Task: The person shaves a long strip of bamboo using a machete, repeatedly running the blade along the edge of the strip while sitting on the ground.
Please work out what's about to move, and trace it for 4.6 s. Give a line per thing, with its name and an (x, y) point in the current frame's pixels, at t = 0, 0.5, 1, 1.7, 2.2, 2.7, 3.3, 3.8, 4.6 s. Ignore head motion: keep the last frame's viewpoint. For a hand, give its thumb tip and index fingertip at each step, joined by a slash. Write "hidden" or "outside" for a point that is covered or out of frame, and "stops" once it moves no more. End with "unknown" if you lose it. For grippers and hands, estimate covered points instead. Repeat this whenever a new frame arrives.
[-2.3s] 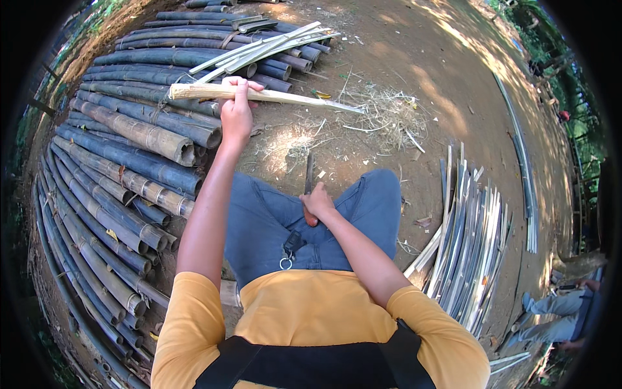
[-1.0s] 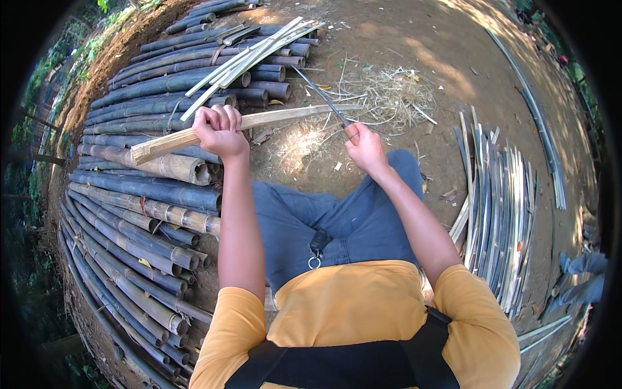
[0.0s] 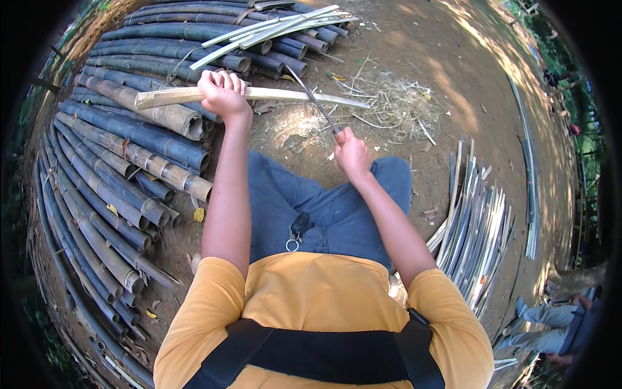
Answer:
long split bamboo strip: (257, 93) (248, 104) (256, 100) (265, 102) (267, 104) (271, 101) (277, 95) (275, 79) (213, 76)
machete with wooden handle: (320, 108) (322, 109) (317, 115) (325, 110) (341, 110) (332, 112) (355, 111) (333, 102) (314, 116)
left hand: (203, 71)/(213, 88) (194, 87)/(206, 102) (199, 83)/(210, 98) (193, 86)/(204, 102) (189, 91)/(200, 106) (185, 88)/(195, 103) (182, 78)/(192, 93) (185, 45)/(195, 66) (147, 27)/(153, 49)
right hand: (335, 141)/(341, 138) (340, 139)/(345, 136) (338, 148)/(344, 144) (349, 133)/(351, 131) (357, 127)/(358, 126) (361, 131)/(359, 130) (363, 127)/(362, 125) (356, 128)/(355, 124) (334, 142)/(337, 142)

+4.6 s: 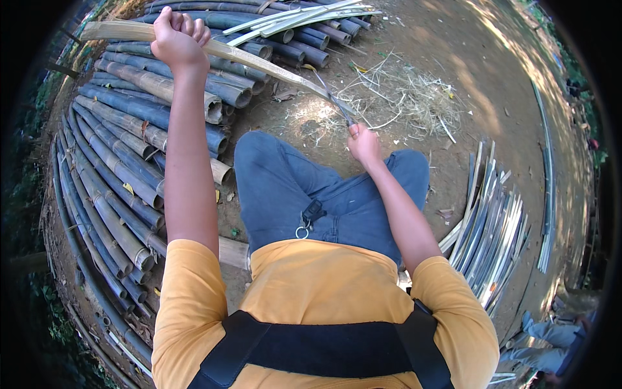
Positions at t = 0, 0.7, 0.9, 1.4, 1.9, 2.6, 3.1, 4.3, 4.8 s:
long split bamboo strip: (235, 55) (231, 53) (235, 47) (234, 53) (243, 54) (241, 59) (233, 74) (214, 92) (211, 105)
machete with wooden handle: (337, 105) (334, 104) (360, 118) (356, 116) (339, 109) (343, 112) (367, 122) (368, 121) (327, 86)
left hand: (171, 8)/(177, 28) (157, 20)/(165, 32) (160, 18)/(167, 29) (164, 12)/(167, 28) (166, 6)/(170, 19) (159, 16)/(164, 30) (146, 45)/(152, 57) (141, 75)/(150, 86) (138, 93)/(148, 103)
right hand: (356, 132)/(359, 133) (352, 126)/(357, 126) (364, 129)/(368, 130) (366, 132)/(368, 131) (360, 130)/(364, 128) (362, 131)/(364, 133) (372, 133)/(376, 136) (382, 132)/(386, 132) (354, 101)/(353, 103)

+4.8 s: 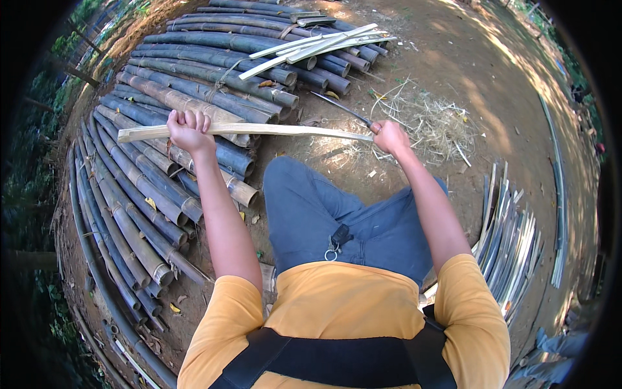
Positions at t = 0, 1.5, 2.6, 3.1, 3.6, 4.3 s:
long split bamboo strip: (246, 128) (266, 122) (261, 142) (259, 137) (255, 141) (257, 123)
machete with wooden handle: (352, 114) (384, 148) (397, 149) (342, 150) (327, 164) (322, 151)
left hand: (172, 110)/(182, 121) (178, 98)/(188, 112) (168, 133)/(176, 145) (169, 127)/(179, 137) (170, 134)/(179, 142) (177, 101)/(187, 112)
right hand: (378, 129)/(376, 130) (390, 158)/(392, 159) (411, 157)/(411, 156) (362, 176)/(365, 174) (351, 189)/(353, 185) (342, 186)/(347, 182)

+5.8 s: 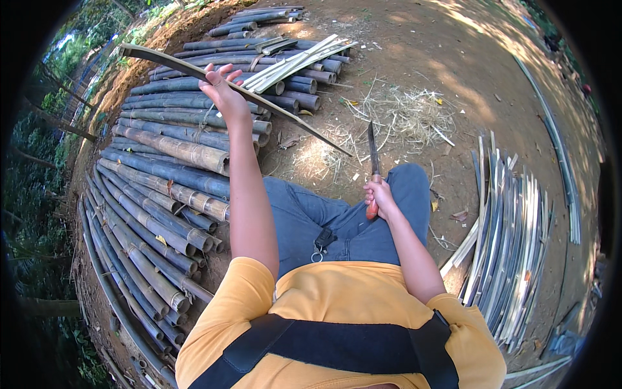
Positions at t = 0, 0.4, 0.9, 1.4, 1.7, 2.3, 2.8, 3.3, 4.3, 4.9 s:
long split bamboo strip: (243, 92) (228, 131) (219, 130) (218, 132) (214, 139) (222, 156) (222, 154) (224, 152) (231, 154) (237, 158)
machete with wooden handle: (374, 163) (367, 166) (334, 154) (325, 155) (310, 156) (297, 158) (300, 157) (298, 159) (328, 151) (354, 158)
left hand: (206, 74)/(214, 66) (203, 123)/(216, 124) (203, 121)/(211, 122) (194, 123)/(201, 126) (190, 130)/(194, 129) (182, 152)/(185, 154) (182, 150)/(188, 151) (181, 147)/(181, 150) (181, 150)/(179, 156) (178, 157)/(182, 160)
right hand: (367, 186)/(370, 184) (361, 191)/(366, 188) (337, 190)/(345, 187) (337, 187)/(344, 185) (329, 191)/(333, 187) (314, 186)/(316, 185) (320, 179)/(323, 183) (325, 178)/(327, 181) (347, 169)/(349, 170) (363, 165)/(369, 167)

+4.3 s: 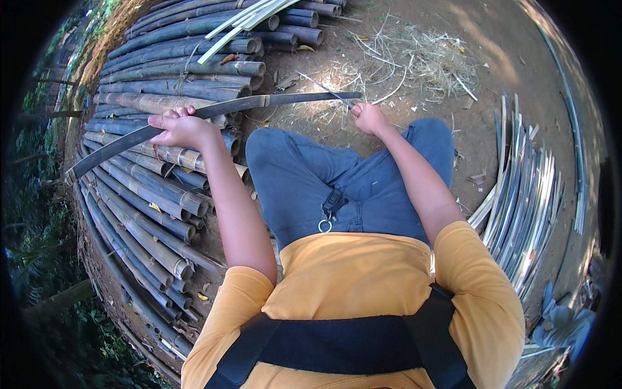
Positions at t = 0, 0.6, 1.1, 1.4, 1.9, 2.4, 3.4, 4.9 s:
long split bamboo strip: (214, 111) (221, 113) (211, 102) (191, 109) (194, 117) (199, 110) (200, 107) (184, 112)
machete with wooden handle: (333, 93) (363, 102) (347, 94) (347, 99) (353, 103) (351, 102) (350, 105) (356, 105)
left hand: (149, 122)/(150, 126) (148, 129)/(156, 129) (148, 106)/(150, 110) (118, 129)/(123, 128) (126, 136)/(125, 150) (125, 134)/(124, 145) (121, 135)/(116, 152) (129, 124)/(126, 133)
right hand: (357, 115)/(359, 116) (375, 110)/(380, 113) (370, 110)/(370, 112) (368, 109)/(369, 113) (366, 112)/(370, 113) (359, 114)/(361, 116) (354, 113)/(359, 118) (364, 118)/(366, 120)

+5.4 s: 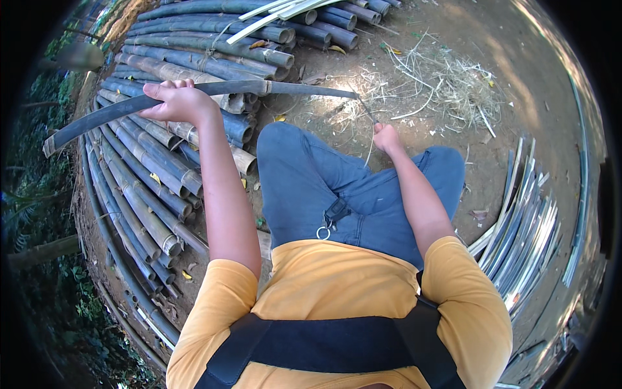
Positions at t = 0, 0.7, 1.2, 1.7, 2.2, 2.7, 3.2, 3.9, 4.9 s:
long split bamboo strip: (204, 88) (210, 92) (217, 96) (218, 92) (216, 91) (212, 94) (187, 77) (203, 61) (206, 61)
machete with wooden handle: (370, 115) (338, 103) (350, 109) (347, 105) (369, 115) (364, 111) (352, 113) (345, 112) (336, 108)
left hand: (145, 89)/(137, 100) (140, 100)/(135, 117) (139, 104)/(133, 121) (138, 103)/(133, 109) (140, 98)/(137, 104) (140, 101)/(136, 118) (155, 70)/(150, 73) (171, 46)/(186, 46) (166, 42)/(180, 41)
right hand: (373, 130)/(376, 130) (357, 129)/(358, 131) (359, 128)/(361, 127) (359, 127)/(362, 133) (371, 127)/(375, 132) (370, 126)/(371, 131) (358, 145)/(364, 143) (352, 150)/(357, 147) (345, 149)/(351, 149)

